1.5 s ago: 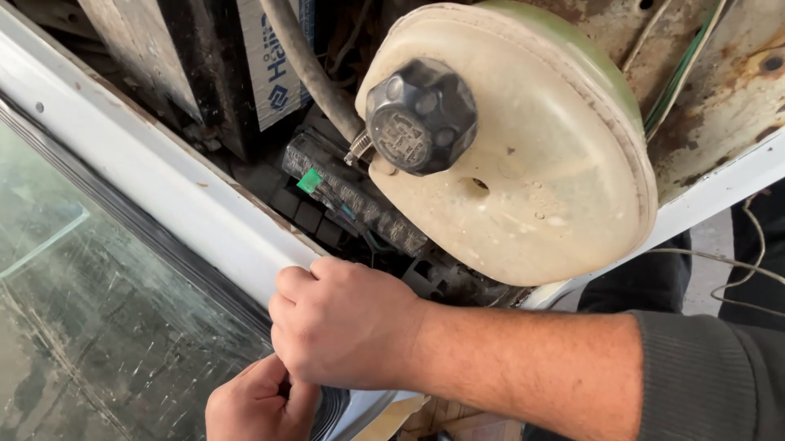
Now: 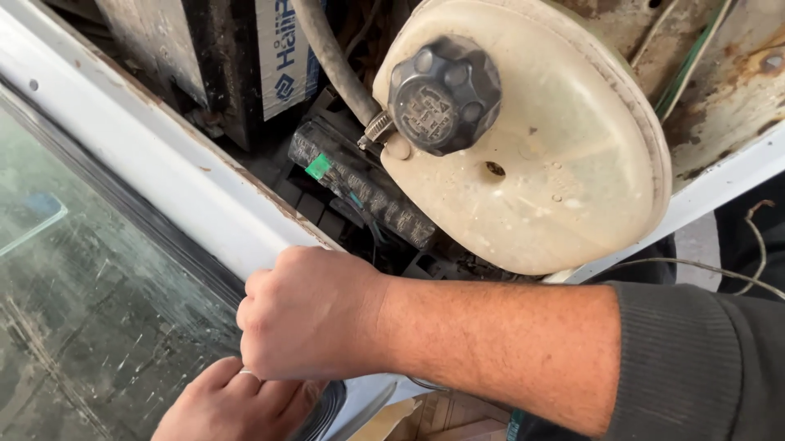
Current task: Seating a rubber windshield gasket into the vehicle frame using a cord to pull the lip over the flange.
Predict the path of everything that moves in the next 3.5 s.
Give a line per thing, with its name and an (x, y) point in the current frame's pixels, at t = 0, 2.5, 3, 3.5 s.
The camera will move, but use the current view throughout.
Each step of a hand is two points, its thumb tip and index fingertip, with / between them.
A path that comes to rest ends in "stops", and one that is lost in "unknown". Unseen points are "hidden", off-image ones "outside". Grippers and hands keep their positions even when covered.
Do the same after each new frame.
thin beige cord: (687, 262) (424, 350) (408, 323) (429, 310)
right hand: (298, 339)/(306, 338) (333, 408)/(340, 392) (337, 403)/(319, 380) (355, 377)/(352, 365)

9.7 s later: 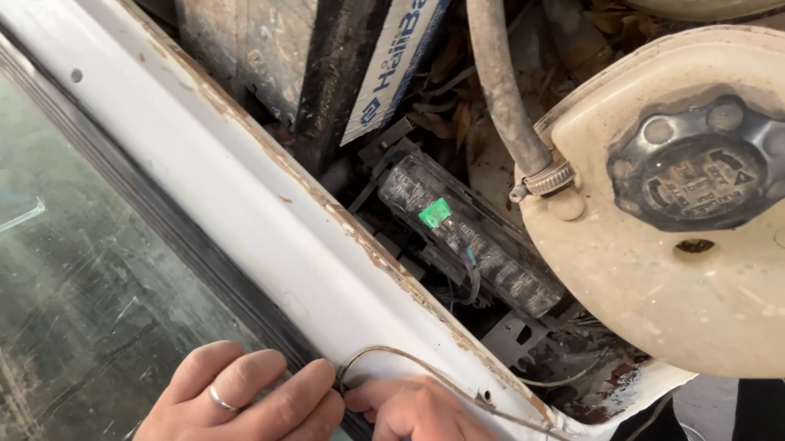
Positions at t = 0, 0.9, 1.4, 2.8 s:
thin beige cord: hidden (423, 365) (431, 335) (433, 333)
left hand: (306, 423)/(335, 402) (315, 411)/(343, 399) (307, 407)/(314, 380) (279, 369)/(312, 334)

